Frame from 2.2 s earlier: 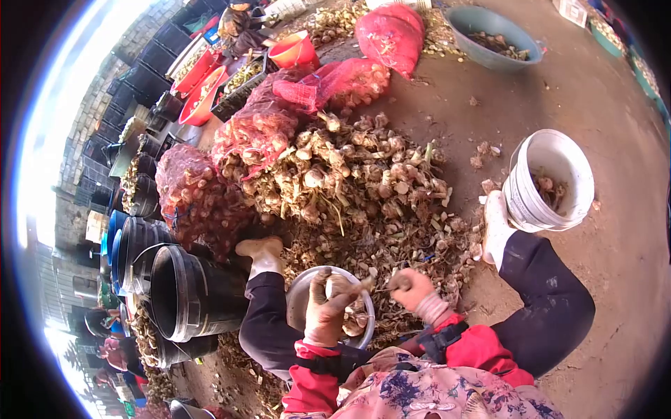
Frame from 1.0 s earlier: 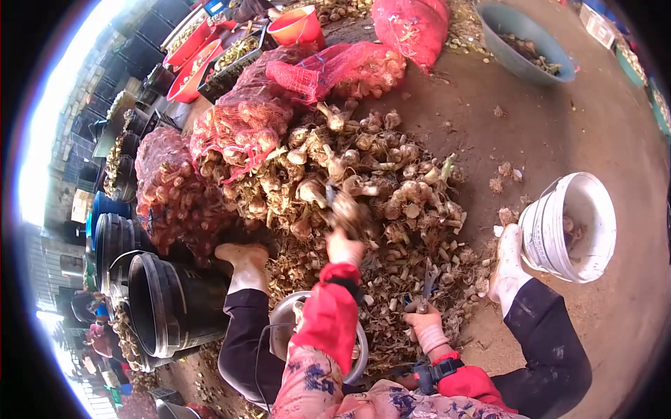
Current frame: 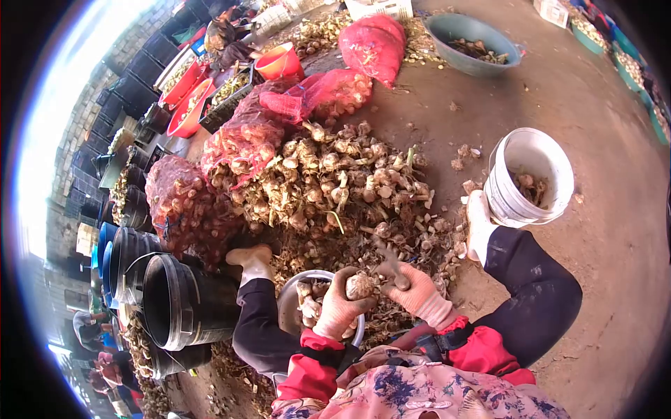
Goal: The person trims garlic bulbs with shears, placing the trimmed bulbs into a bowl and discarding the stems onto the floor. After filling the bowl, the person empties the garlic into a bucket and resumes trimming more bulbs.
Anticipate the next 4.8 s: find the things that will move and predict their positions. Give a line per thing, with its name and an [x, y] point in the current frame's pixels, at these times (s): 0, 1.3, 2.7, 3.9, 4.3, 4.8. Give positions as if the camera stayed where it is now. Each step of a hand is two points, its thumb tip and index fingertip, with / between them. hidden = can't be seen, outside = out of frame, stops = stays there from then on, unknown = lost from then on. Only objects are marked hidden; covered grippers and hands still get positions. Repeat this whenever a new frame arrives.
metal garlic shears: [391, 266] [400, 299] [365, 306] [437, 262] [450, 249] [453, 247]
garlic bulb with dry husk: [359, 286] [312, 288] [354, 291] hidden hidden hidden
left hand: [377, 302]/[360, 271] [313, 303]/[307, 267] [378, 308]/[354, 285] [322, 305]/[305, 285] [401, 239]/[402, 230] [426, 152]/[411, 134]
right hand: [383, 290]/[381, 273] [400, 306]/[397, 302] [383, 308]/[375, 296] [416, 270]/[418, 267] [421, 261]/[425, 258] [423, 257]/[427, 255]

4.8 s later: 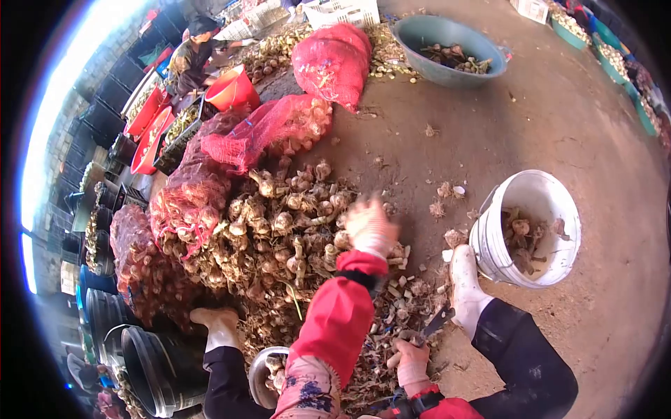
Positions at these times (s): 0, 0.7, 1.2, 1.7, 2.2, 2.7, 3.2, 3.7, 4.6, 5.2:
metal garlic shears: [432, 326] [390, 340] [326, 414] [387, 375] [327, 387] [376, 341] [383, 330] [328, 400] [325, 392] [379, 335]
whitish garlic bulb: hidden [338, 361] [320, 407] outside [287, 409] hidden hidden hidden hidden hidden
brownish garlic bulb: hidden hidden hidden hidden hidden hidden [328, 314] [327, 391] [288, 411] hidden
left hand: [396, 218]/[375, 194] [353, 374]/[332, 340] outside/[313, 391] outside/[313, 412] [300, 411]/[294, 393] [317, 353]/[304, 336] [335, 321]/[319, 300] [346, 405]/[321, 378] [300, 416]/[293, 404] [293, 295]/[275, 276]
right hand: [397, 341]/[401, 337] [354, 367]/[351, 354] [351, 410]/[345, 402] [384, 380]/[382, 372] [335, 401]/[333, 388] [360, 366]/[366, 357] [364, 356]/[367, 348] [349, 396]/[346, 388] [332, 398]/[329, 392] [363, 361]/[366, 355]

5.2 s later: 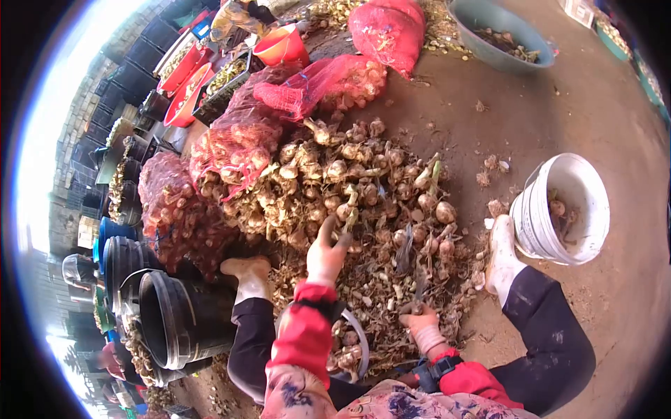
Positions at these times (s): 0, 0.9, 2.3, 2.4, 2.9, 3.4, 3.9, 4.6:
metal garlic shears: [419, 291] [391, 340] [371, 333] [404, 336] [413, 295] [487, 263] [426, 297] [395, 329]
garlic bulb with greenish stem: [345, 213] [360, 329] [331, 332] [321, 336] hidden hidden hidden hidden
dirt-covered garlic bulb: hidden hidden hidden hidden hidden [400, 277] [399, 310] [370, 337]
left hand: [348, 237]/[331, 218] [381, 362]/[353, 325] [336, 354]/[333, 332] [316, 365]/[319, 342] [355, 246]/[350, 234] [408, 279]/[393, 266] [396, 324]/[397, 304] [390, 355]/[367, 321]
right hand: [400, 316]/[403, 311] [384, 350]/[383, 334] [373, 347]/[372, 335] [401, 343]/[398, 336] [398, 321]/[401, 314] [444, 282]/[448, 276] [403, 327]/[409, 301] [413, 339]/[410, 323]

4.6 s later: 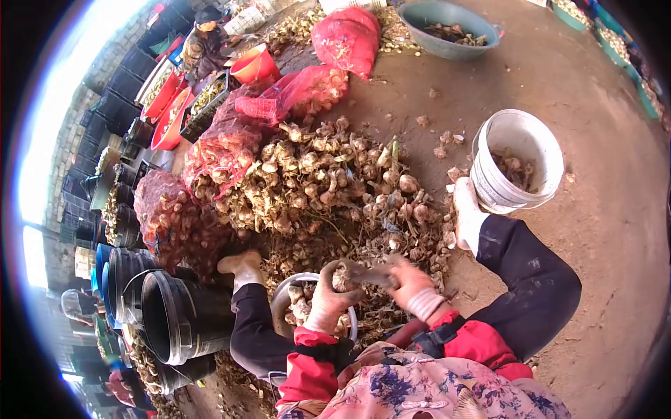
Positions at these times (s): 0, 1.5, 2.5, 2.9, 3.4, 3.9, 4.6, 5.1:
metal garlic shears: [369, 275] [372, 301] [404, 238] [346, 289] [397, 269] [363, 283] [413, 237] [417, 225]
dirt-covered garlic bulb: [345, 279] [310, 294] hidden hidden hidden hidden hidden hidden
pinkish garlic bulb: hidden hidden [358, 234] [345, 276] [333, 291] [323, 282] hidden hidden
garlic bulb with muddy roots: hidden hidden hidden hidden hidden hidden [362, 197] [373, 235]
left hand: [365, 292]/[341, 266] [321, 302]/[316, 286] [367, 241]/[351, 225] [359, 284]/[342, 267] [355, 302]/[323, 278] [336, 289]/[327, 268] [360, 212]/[366, 197] [381, 246]/[365, 228]
right hand: [388, 284]/[382, 268] [382, 312]/[377, 307] [386, 264]/[388, 258] [368, 287]/[367, 282] [404, 267]/[404, 265] [365, 293]/[363, 285] [392, 263]/[396, 258] [385, 242]/[388, 233]

